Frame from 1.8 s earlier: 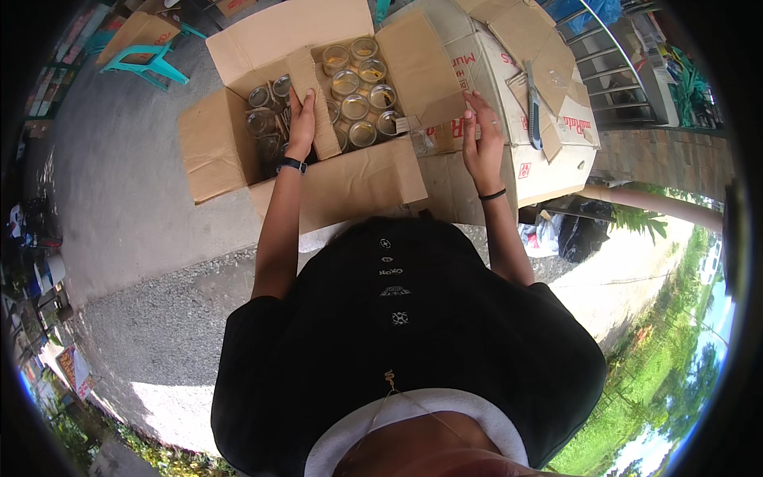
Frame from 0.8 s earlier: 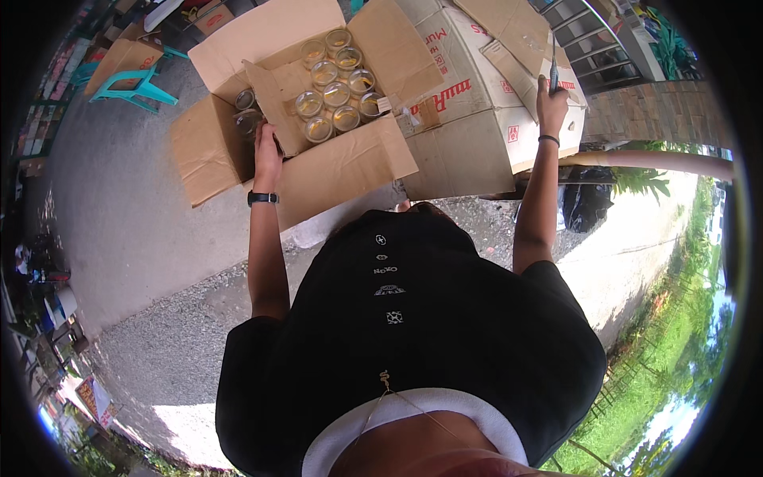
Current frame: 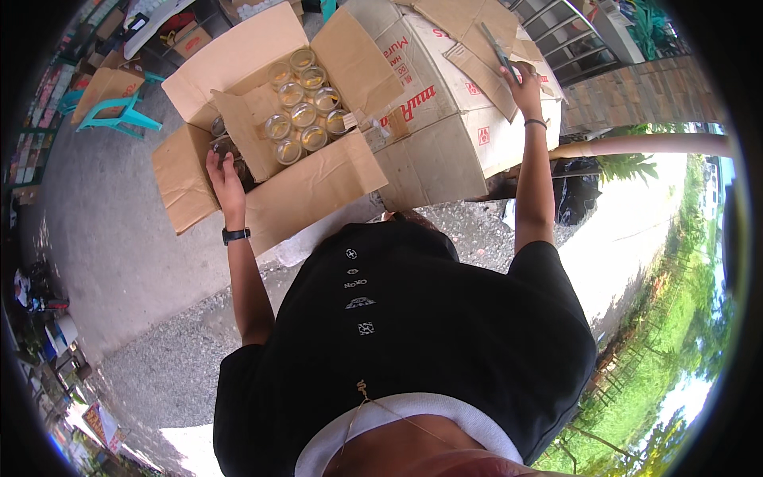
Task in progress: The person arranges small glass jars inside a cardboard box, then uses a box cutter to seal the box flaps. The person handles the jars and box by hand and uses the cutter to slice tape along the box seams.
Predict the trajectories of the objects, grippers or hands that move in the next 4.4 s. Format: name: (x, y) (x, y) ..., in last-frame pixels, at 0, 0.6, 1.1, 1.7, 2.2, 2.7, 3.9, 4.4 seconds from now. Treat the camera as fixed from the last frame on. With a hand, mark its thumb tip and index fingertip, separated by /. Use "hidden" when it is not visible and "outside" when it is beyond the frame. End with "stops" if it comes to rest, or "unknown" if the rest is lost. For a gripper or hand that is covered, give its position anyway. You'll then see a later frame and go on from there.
box cutter: (501, 55) (499, 58) (498, 62) (498, 62) (498, 62) (498, 62) (507, 36) (540, 42)
rectangular cardboard divider: (480, 79) (455, 49) (300, 81) (294, 81) (294, 87) (297, 92) hidden hidden
left hand: (228, 154)/(213, 151) (279, 124)/(271, 101) (306, 106)/(297, 86) (304, 98)/(289, 78) (301, 94)/(288, 75) (300, 90)/(285, 76) (368, 89)/(357, 71) (374, 107)/(360, 90)
right hand: (498, 70)/(511, 61) (460, 51)/(470, 43) (319, 94)/(320, 75) (317, 97)/(315, 71) (308, 93)/(307, 73) (311, 95)/(306, 74) (480, 57)/(512, 62) (519, 57)/(543, 61)

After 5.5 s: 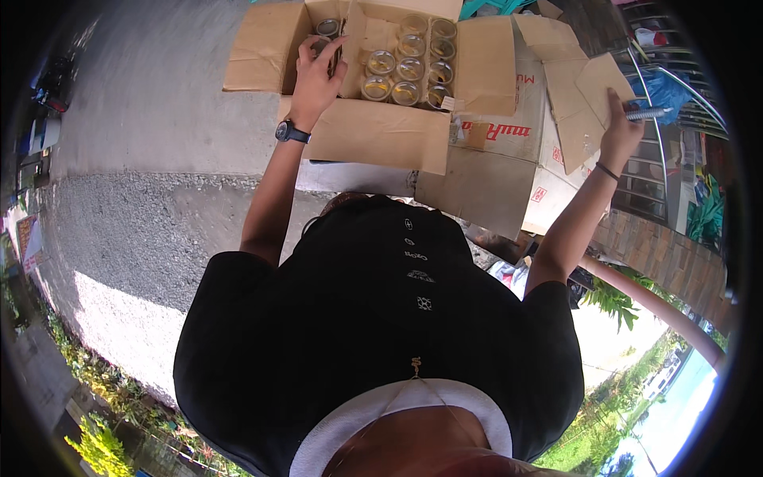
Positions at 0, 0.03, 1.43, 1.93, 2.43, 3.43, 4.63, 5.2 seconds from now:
box cutter: (646, 114) (625, 88) (405, 27) (384, 35) (412, 40) (586, 135) (601, 172) (588, 169)
wide cardboard divider: (353, 48) (354, 37) (360, 37) (357, 40) (358, 40) (374, 32) (363, 41) (366, 43)
small cardboard divider: (603, 88) (578, 74) (400, 68) (396, 80) (396, 75) (393, 66) stops
left hand: (346, 61)/(344, 38) (352, 64)/(352, 40) (371, 90)/(378, 66) (370, 89)/(378, 66) (373, 89)/(381, 65) (386, 84)/(375, 49) (358, 55)/(359, 50) (396, 49)/(381, 30)
right hand: (618, 99)/(625, 108) (594, 83)/(604, 90) (415, 56)/(430, 42) (394, 61)/(410, 50) (399, 75)/(416, 54) (574, 142)/(583, 149) (593, 173)/(588, 181) (567, 162)/(568, 181)

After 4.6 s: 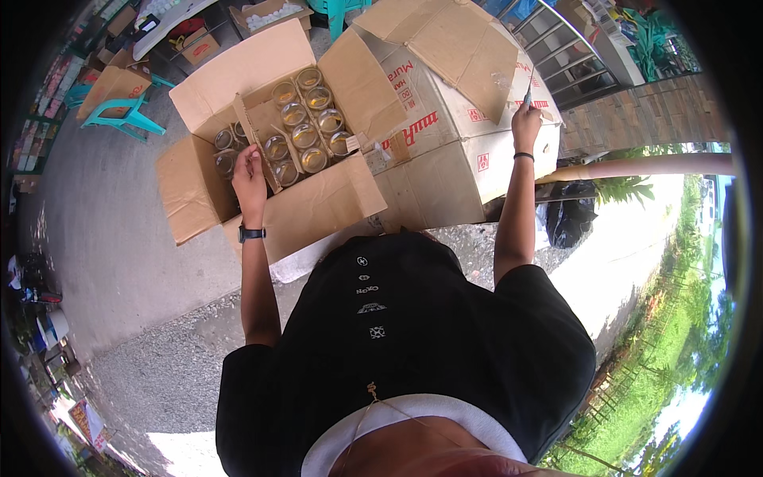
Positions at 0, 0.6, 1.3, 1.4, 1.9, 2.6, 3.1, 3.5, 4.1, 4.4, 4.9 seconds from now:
box cutter: (528, 95) (514, 102) (581, 210) (591, 196) (581, 163) (557, 102) (593, 122) (646, 66) (637, 54) (636, 38) (629, 51)
large cardboard sheet: (455, 50) (467, 55) (517, 151) (534, 149) (558, 123) (517, 31) (548, 42) (549, 46) (552, 38) (545, 34) (550, 41)
left hand: (255, 154)/(255, 148) (275, 135)/(254, 126) (450, 116)/(440, 93) (467, 104)/(451, 85) (510, 51)/(513, 58) unknown
right hand: (522, 101)/(523, 111) (493, 110)/(505, 125) (564, 221)/(562, 212) (570, 216)/(568, 204) (571, 169)/(565, 156) (545, 100)/(541, 96) (596, 110)/(593, 108) (643, 78)/(640, 83) (631, 69)/(640, 57) (628, 59)/(636, 42) (628, 63)/(631, 45)

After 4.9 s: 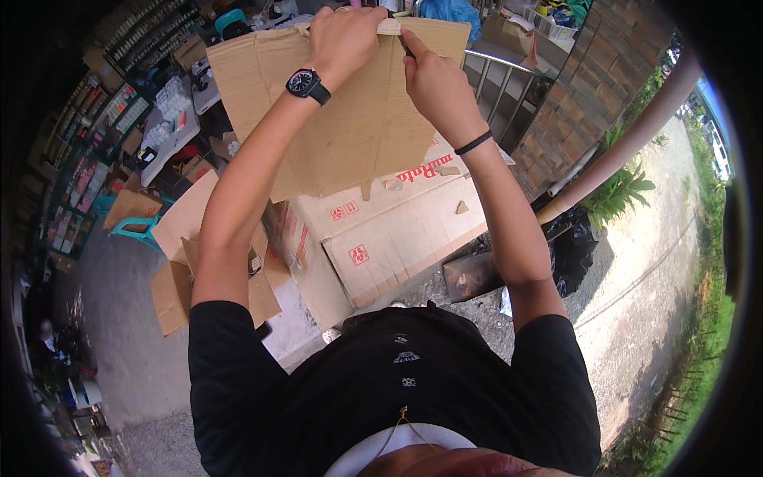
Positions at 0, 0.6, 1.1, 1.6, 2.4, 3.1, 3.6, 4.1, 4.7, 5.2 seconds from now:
box cutter: (405, 45) (407, 52) (406, 81) (385, 142) (372, 163) (372, 161) (371, 164) (454, 166) (435, 193) (392, 209)
large cardboard sheet: (343, 110) (339, 115) (338, 119) (337, 130) (335, 140) (341, 136) (300, 140) (411, 89) (342, 200) (342, 200)
long cardboard strip: hidden hidden hidden hidden hidden hidden hidden hidden (383, 201) (348, 182)
left hand: (366, 28)/(375, 20) (375, 26)/(381, 26) (380, 29)/(384, 29) (374, 24)/(379, 27) (396, 35)/(376, 16) (422, 37)/(401, 38) (427, 38)/(400, 34) (256, 16)/(252, 10) (329, 243)/(340, 229) (330, 173)/(309, 151)
right hand: (409, 61)/(408, 34) (406, 67)/(420, 84) (409, 102)/(415, 116) (385, 159)/(390, 160) (377, 176)/(384, 175) (374, 172)/(381, 173) (377, 178)/(384, 175) (464, 149)/(456, 153) (420, 198)/(432, 200) (365, 216)/(381, 206)

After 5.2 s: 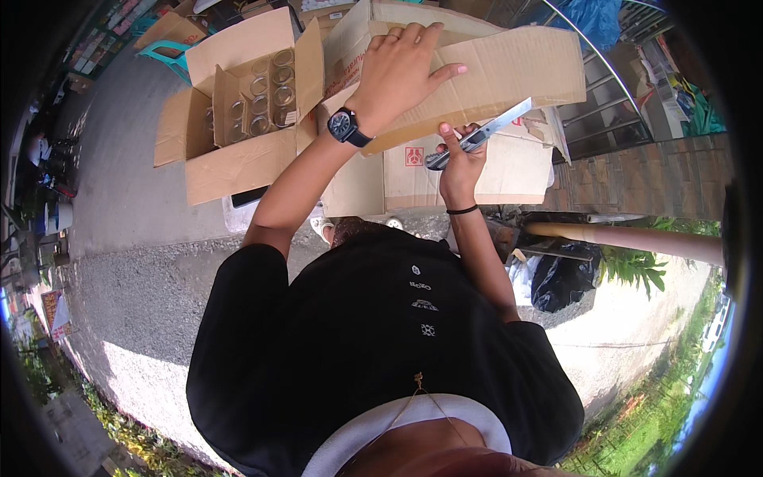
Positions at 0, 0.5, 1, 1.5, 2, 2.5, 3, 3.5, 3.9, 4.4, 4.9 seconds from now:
box cutter: (477, 136) (524, 125) (515, 99) (559, 120) (514, 136) (580, 81) (467, 72) (456, 67) (453, 74) (437, 93) (454, 61)
long cardboard strip: (459, 83) (412, 64) (403, 66) (510, 29) (465, 90) (455, 57) (453, 65) (452, 66) (453, 71) (410, 42) (415, 47)
left hand: (446, 63)/(434, 29) (456, 58)/(460, 48) (489, 75)/(488, 66) (547, 31)/(552, 24) (431, 128)/(441, 124) (443, 34)/(445, 27) (447, 44)/(446, 37) (439, 49)/(445, 45) (441, 49)/(450, 47) (435, 17)/(437, 3) (425, 33)/(429, 22)
right hand: (447, 126)/(466, 127) (515, 132)/(513, 144) (508, 109)/(512, 123) (574, 115)/(554, 110) (496, 134)/(499, 129) (562, 86)/(571, 87) (461, 83)/(471, 94) (447, 80)/(460, 89) (444, 89)/(453, 93) (435, 105)/(442, 108) (452, 76)/(463, 86)

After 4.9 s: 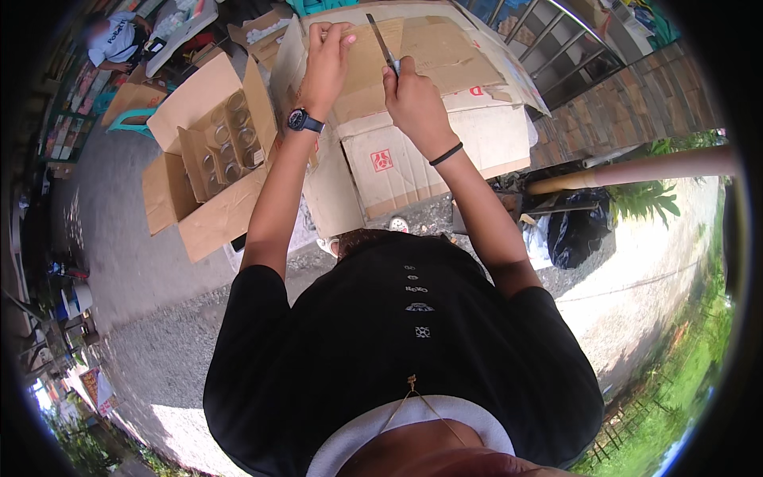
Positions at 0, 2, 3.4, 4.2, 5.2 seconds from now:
box cutter: (387, 55) (376, 78) (382, 82) (380, 89) (365, 84)
long cardboard strip: (346, 54) (358, 64) (363, 76) (367, 80) (329, 77)
left hand: (350, 37)/(351, 25) (368, 42)/(367, 35) (367, 70)/(369, 63) (369, 72)/(370, 68) (328, 78)/(333, 59)
right hand: (389, 70)/(405, 77) (378, 93)/(387, 95) (381, 96)/(395, 100) (380, 107)/(392, 106) (364, 101)/(380, 102)

